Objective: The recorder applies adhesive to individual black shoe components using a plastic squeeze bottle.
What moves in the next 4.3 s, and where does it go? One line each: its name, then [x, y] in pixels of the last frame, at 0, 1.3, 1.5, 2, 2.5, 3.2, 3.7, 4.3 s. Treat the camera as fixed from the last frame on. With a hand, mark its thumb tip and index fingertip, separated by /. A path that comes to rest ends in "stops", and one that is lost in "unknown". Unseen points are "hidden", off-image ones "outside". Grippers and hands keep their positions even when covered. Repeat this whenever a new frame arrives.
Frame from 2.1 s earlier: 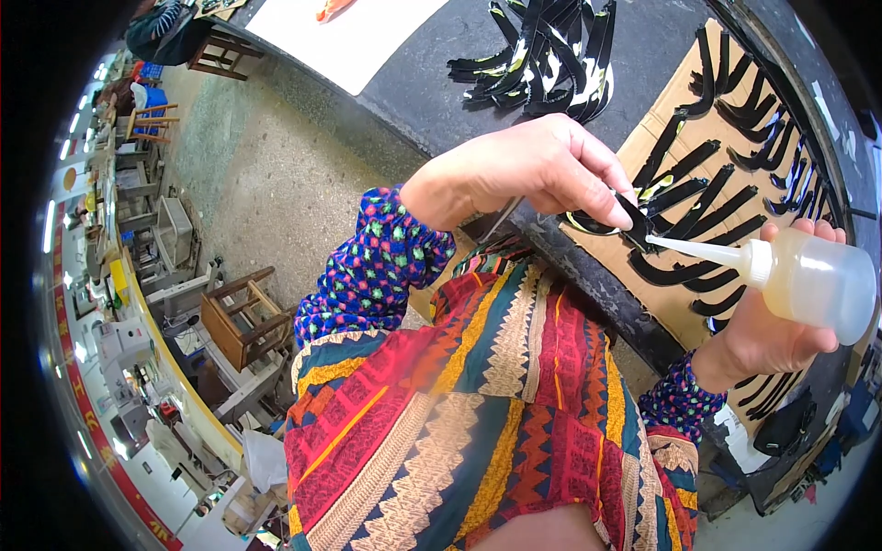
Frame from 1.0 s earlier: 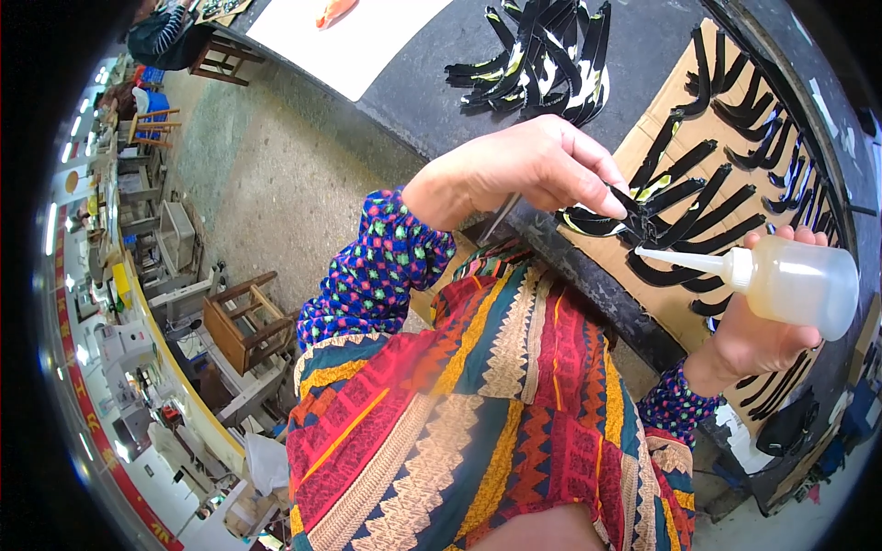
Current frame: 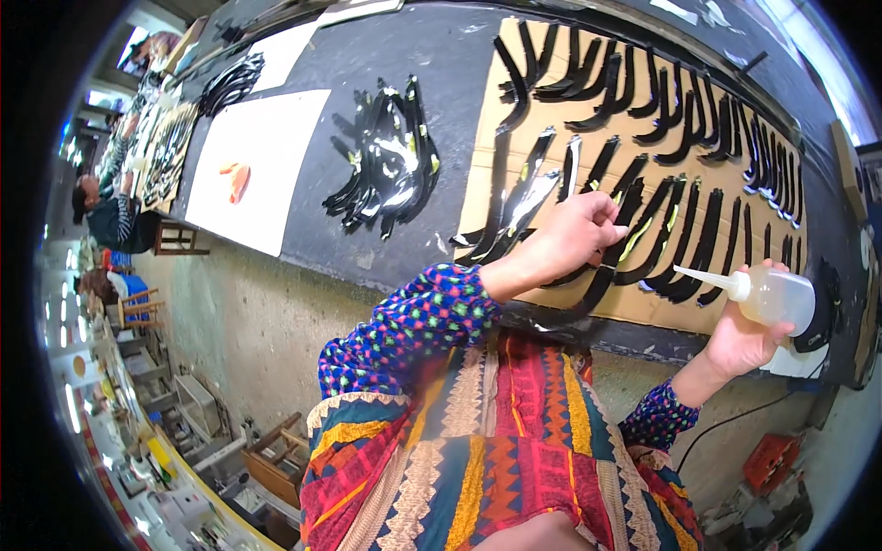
translucent plastic glue squeeze bottle: [772, 296] [783, 318] [784, 339] [774, 340] [771, 302] [718, 218] [706, 180] [672, 166]
curved black shoe strip: [609, 262] [643, 278] [658, 296] [648, 270] [645, 258] hidden hidden hidden
curved black shoe strip: hidden hidden hidden hidden hidden [349, 134] [411, 207] [401, 258]
left hand: [624, 228]/[615, 229] [650, 264]/[648, 240] [668, 278]/[664, 258] [659, 241]/[653, 217] [502, 180]/[486, 166] [371, 142]/[356, 149] [419, 210]/[420, 206] [420, 268]/[428, 262]
right hand: [791, 330]/[787, 273] [799, 357]/[802, 303] [796, 378]/[803, 325] [786, 376]/[793, 326] [788, 333]/[789, 285] [765, 252]/[732, 178] [770, 222]/[711, 119] [737, 241]/[690, 76]

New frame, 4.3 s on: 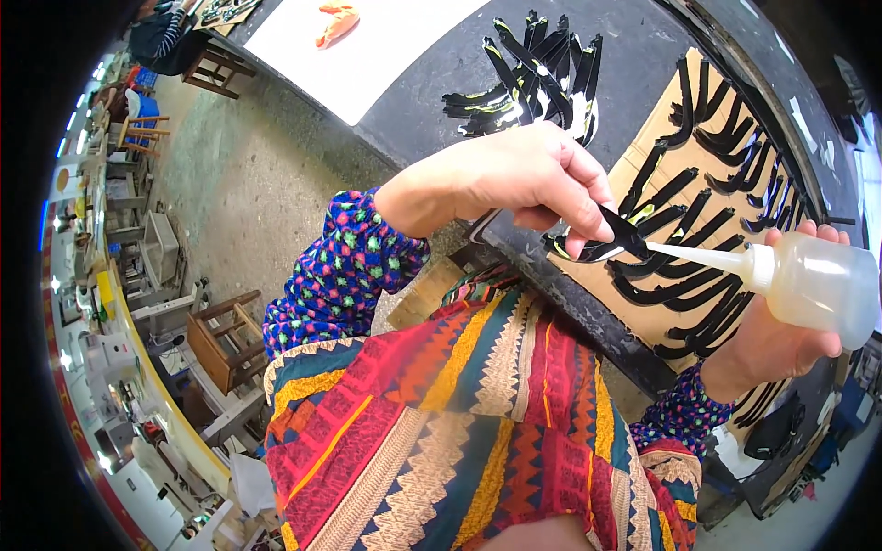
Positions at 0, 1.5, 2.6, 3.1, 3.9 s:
translucent plastic glue squeeze bottle: [810, 282] hidden [791, 277] [787, 280] [782, 284]
curved black shoe strip: [582, 209] [565, 220] [558, 217] [554, 215] [553, 210]

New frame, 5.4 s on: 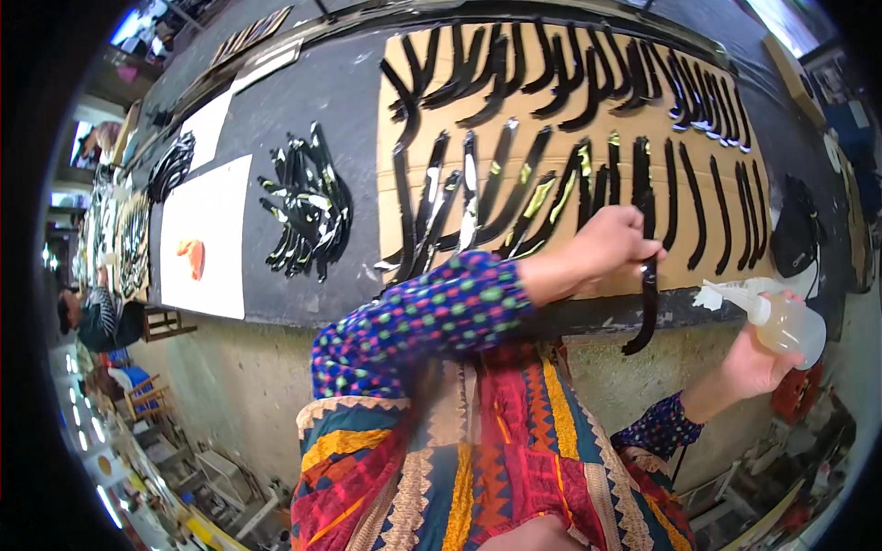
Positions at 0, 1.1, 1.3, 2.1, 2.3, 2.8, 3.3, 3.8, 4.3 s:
translucent plastic glue squeeze bottle: [786, 326] [775, 319] [776, 312] [679, 190] [666, 187] [626, 178] [495, 158] [339, 141] [215, 133]
curved black shoe strip: [649, 255] [675, 248] [675, 234] hidden hidden hidden hidden hidden hidden
curved black shoe strip: hidden hidden hidden hidden hidden [278, 230] [290, 228] [202, 269] [223, 332]
left hand: [655, 241]/[645, 242] [671, 225]/[664, 199] [675, 222]/[669, 201] [282, 203]/[260, 214] [282, 215]/[258, 221] [270, 214]/[257, 226] [278, 211]/[263, 216] [174, 247]/[189, 234] [220, 317]/[231, 314]
right hand: [801, 358]/[804, 308] [792, 347]/[790, 298] [793, 341]/[789, 292] [732, 220]/[692, 144] unknown

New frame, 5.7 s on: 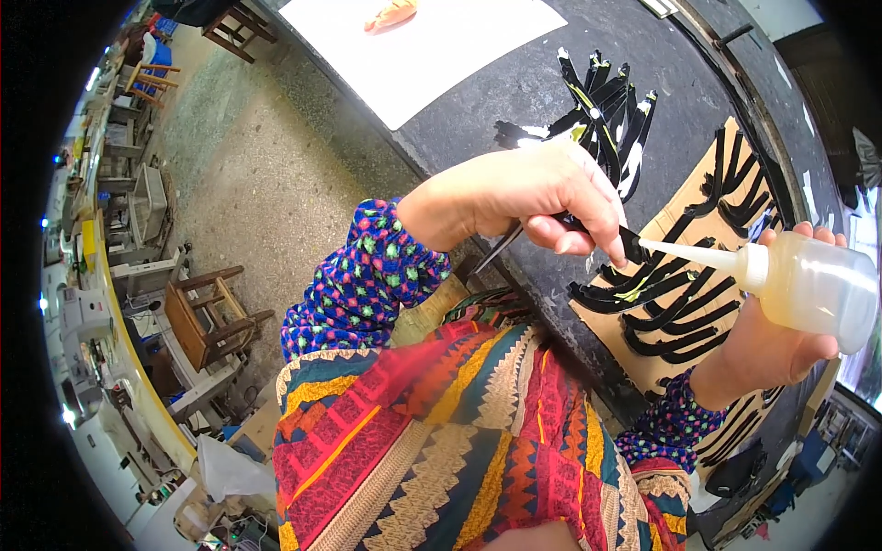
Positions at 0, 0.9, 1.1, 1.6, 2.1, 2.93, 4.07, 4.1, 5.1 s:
translucent plastic glue squeeze bottle: [808, 284] [801, 289] [801, 292] [800, 296] [798, 301] [799, 301] [795, 311] [795, 311] [770, 351]
curved black shoe strip: [568, 223] [574, 237] [572, 238] [574, 235] [574, 230] [583, 237] [586, 241] [586, 241] [602, 262]
left hand: [622, 246]/[618, 258] [630, 264]/[623, 275] [631, 266]/[623, 276] [627, 263]/[622, 273] [626, 262]/[628, 276] [635, 273]/[631, 281] [640, 278]/[636, 284] [640, 277]/[636, 283] [652, 278]/[654, 289]
right hand: [832, 355]/[832, 240] [820, 357]/[825, 240] [819, 358]/[826, 241] [822, 362]/[824, 247] [819, 368]/[827, 253] [818, 368]/[825, 258] [814, 375]/[820, 268] [814, 375]/[820, 268] [785, 399]/[793, 318]

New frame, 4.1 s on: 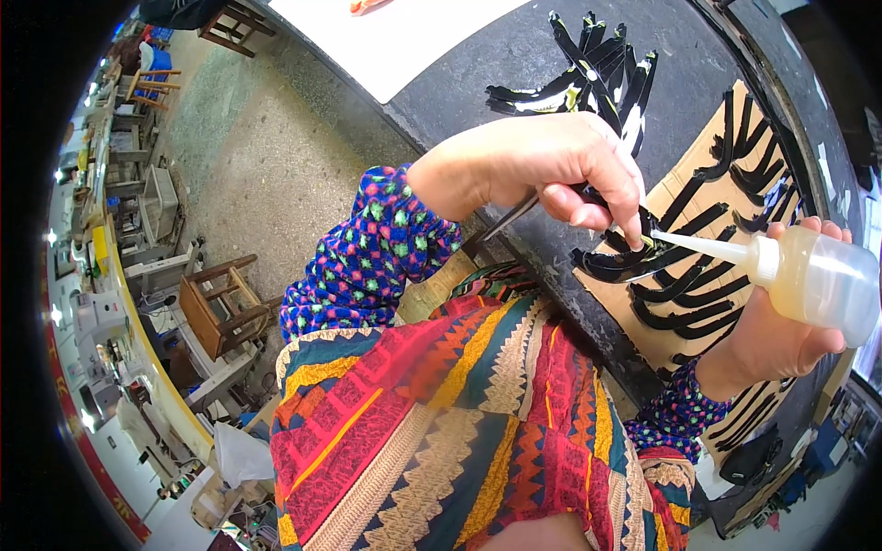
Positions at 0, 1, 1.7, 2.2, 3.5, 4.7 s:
translucent plastic glue squeeze bottle: [816, 275] [790, 324] [767, 334] [766, 328] [764, 313] [762, 299]
curved black shoe strip: [577, 191] [598, 215] [581, 198] [573, 197] [565, 164] [623, 152]
left hand: [639, 229]/[637, 238] [655, 232]/[659, 246] [647, 165]/[647, 182] [640, 163]/[640, 180] [611, 179]/[616, 180] [652, 97]/[647, 115]
right hand: [840, 348]/[840, 230] [807, 378]/[813, 288] [782, 368]/[784, 315] [782, 362]/[784, 307] [783, 347]/[777, 284] [783, 329]/[779, 275]

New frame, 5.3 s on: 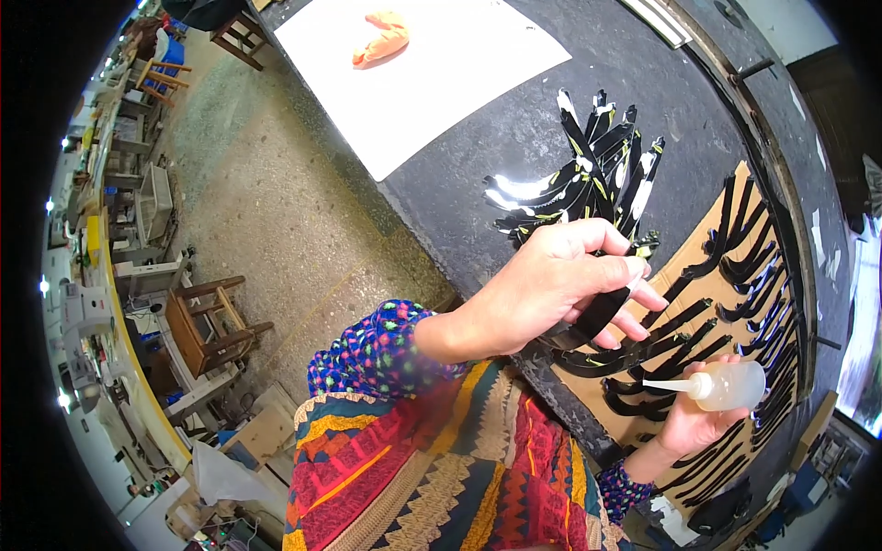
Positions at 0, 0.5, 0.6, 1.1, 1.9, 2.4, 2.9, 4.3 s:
translucent plastic glue squeeze bottle: [725, 388] [724, 385] [723, 385] [723, 384] [737, 359] [735, 342] [733, 339] [729, 328]
curved black shoe strip: [604, 306] [605, 319] [605, 324] [601, 326] [513, 90] [483, 91] [502, 128] [604, 189]
left hand: [645, 257]/[641, 271] [645, 283]/[643, 298] [646, 288]/[642, 300] [650, 296]/[640, 304] [574, 59]/[582, 86] [560, 84]/[565, 101] [550, 149]/[540, 149] [610, 142]/[616, 155]

